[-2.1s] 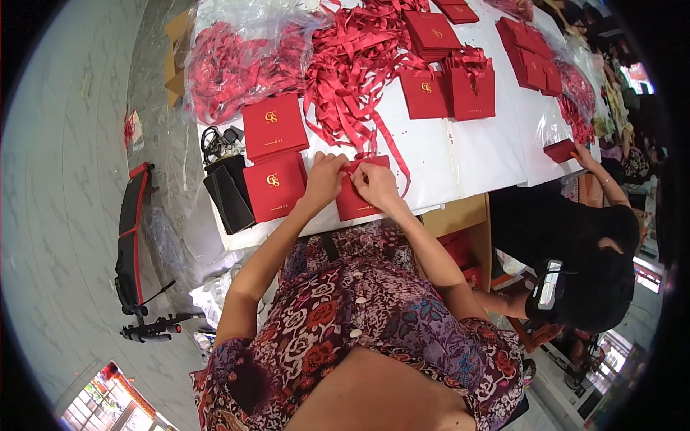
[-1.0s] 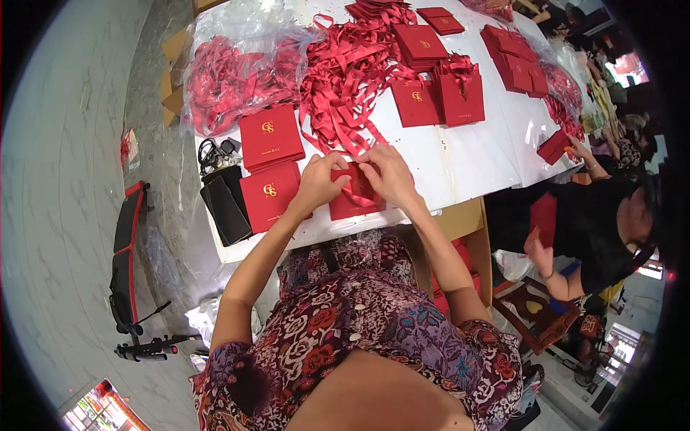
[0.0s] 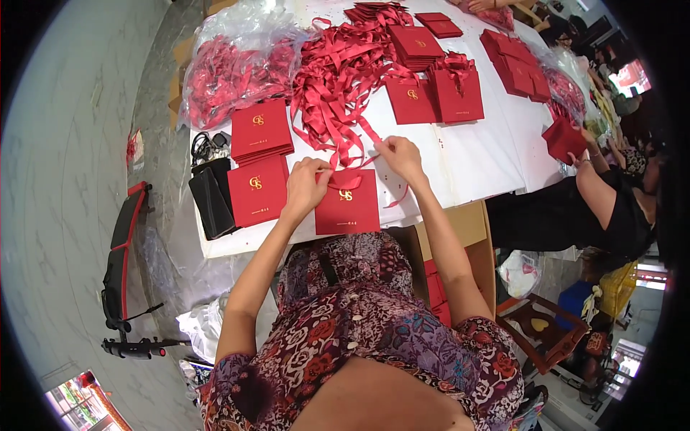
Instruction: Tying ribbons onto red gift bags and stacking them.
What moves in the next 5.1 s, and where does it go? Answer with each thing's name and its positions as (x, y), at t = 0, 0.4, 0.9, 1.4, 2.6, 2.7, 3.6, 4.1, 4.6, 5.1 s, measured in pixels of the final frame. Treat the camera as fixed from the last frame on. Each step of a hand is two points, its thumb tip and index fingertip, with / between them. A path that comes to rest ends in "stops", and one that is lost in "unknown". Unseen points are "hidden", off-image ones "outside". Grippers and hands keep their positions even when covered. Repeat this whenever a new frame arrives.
red satin ribbon: (346, 183) (348, 180) (349, 195) (362, 182) hidden hidden hidden hidden hidden hidden
red satin ribbon: (369, 130) (369, 130) (369, 130) (369, 130) (392, 146) (391, 146) (369, 147) (367, 151) (368, 194) (364, 185)
left hand: (330, 173)/(326, 169) (334, 152)/(326, 150) (341, 164)/(338, 164) (338, 190)/(330, 173) (364, 221)/(361, 186) (364, 217)/(360, 182) (351, 181)/(351, 171) (354, 193)/(357, 183) (361, 193)/(361, 187) (350, 177)/(346, 171)
right hand: (375, 144)/(385, 153) (371, 152)/(381, 156) (345, 160)/(347, 154) (377, 141)/(375, 144) (398, 198)/(400, 191) (398, 196)/(400, 190) (360, 180)/(366, 180) (364, 189)/(370, 186) (360, 181)/(358, 185) (381, 200)/(388, 198)

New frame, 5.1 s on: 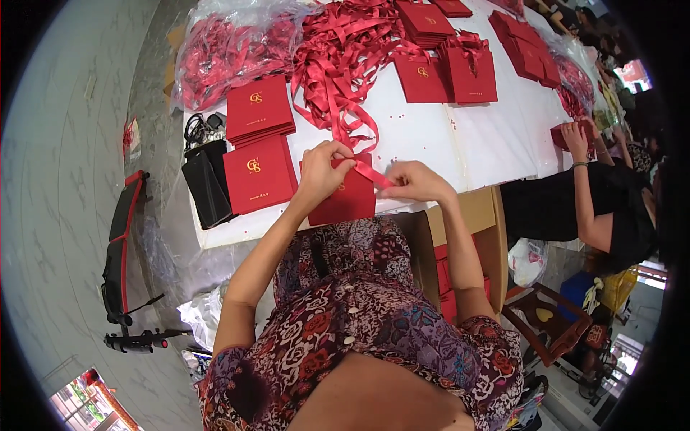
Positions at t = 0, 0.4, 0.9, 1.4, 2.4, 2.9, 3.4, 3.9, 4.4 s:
red gift bag with gold logo: (342, 192) (345, 187) (345, 187) (350, 194) (364, 188) (358, 195) (357, 191) (354, 197) (351, 203)
red satin ribbon: (371, 173) (374, 167) (359, 163) (339, 161) (345, 166) (349, 177) (353, 184) (363, 188) (355, 185)
left hand: (353, 162)/(349, 156) (379, 178)/(374, 169) (345, 169)/(341, 163) (326, 172)/(325, 158) (338, 172)/(339, 165) (344, 174)/(343, 169) (340, 172)/(340, 166) (345, 172)/(345, 168) (343, 155)/(334, 147)
right hand: (386, 188)/(393, 186) (365, 145)/(365, 154) (363, 168)/(368, 151) (346, 169)/(350, 167) (348, 176)/(355, 174) (348, 177)/(353, 174) (352, 163)/(356, 165) (349, 142)/(350, 146) (363, 140)/(372, 143)

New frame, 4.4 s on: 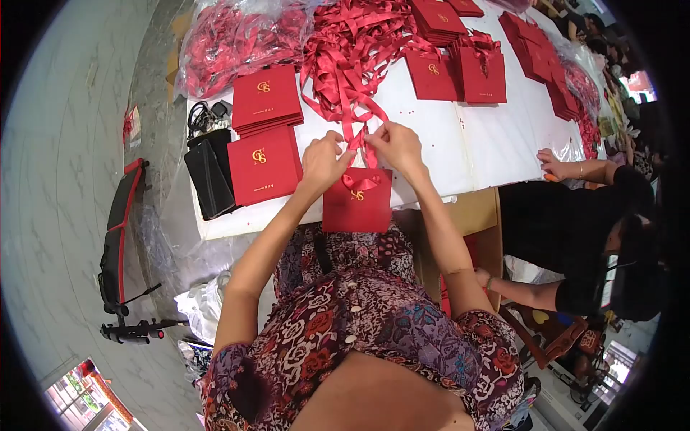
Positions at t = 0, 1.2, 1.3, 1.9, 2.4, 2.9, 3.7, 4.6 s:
red gift bag with gold logo: (357, 200) (361, 193) (366, 182) (368, 163) (422, 71) (428, 67) (424, 63) (424, 63)
red gift bag with gold logo: (264, 165) (264, 165) (264, 165) (264, 165) (264, 165) (268, 164) (324, 180) (342, 187)
red satin ribbon: (361, 182) (364, 179) (374, 169) (373, 130) (418, 44) stops
red satin ribbon: hidden hidden hidden hidden (382, 119) (382, 119) (381, 111) (363, 150)
left hand: (349, 151)/(340, 142) (357, 142)/(352, 139) (359, 144)/(348, 134) (360, 155)/(349, 134) (356, 112)/(336, 92) (299, 168)/(287, 145) (343, 174)/(334, 142) (347, 163)/(348, 153)
right hand: (371, 136)/(379, 140) (362, 137)/(358, 133) (375, 122)/(369, 123) (411, 92)/(404, 87) (441, 94)/(439, 92) (442, 81)/(443, 85) (399, 141)/(401, 137) (358, 163)/(363, 162)

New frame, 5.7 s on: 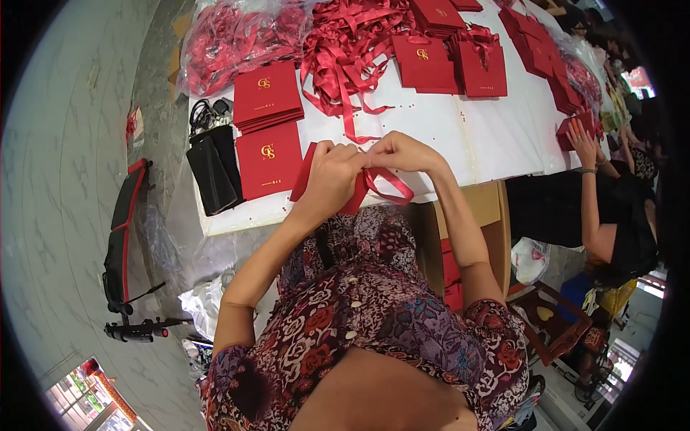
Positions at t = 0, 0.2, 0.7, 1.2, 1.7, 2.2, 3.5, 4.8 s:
red gift bag with gold logo: (329, 181) (332, 182) (339, 180) (348, 176) (348, 176) (352, 176) (363, 173) (355, 183)
red satin ribbon: (390, 191) (389, 188) (374, 160) (375, 154) (359, 136) (363, 142) (378, 139) (354, 167)
left hand: (361, 168)/(363, 164) (363, 169)/(361, 164) (353, 155)/(345, 149) (379, 174)/(384, 170) (350, 159)/(362, 160) (337, 166)/(328, 143) (345, 154)/(335, 150) (337, 138)/(328, 134)
right hand: (370, 160)/(367, 164) (362, 158)/(358, 162) (387, 177)/(390, 178) (374, 126)/(361, 127) (356, 181)/(352, 171) (356, 158)/(355, 152) (353, 157)/(352, 149) (346, 137)/(354, 134)

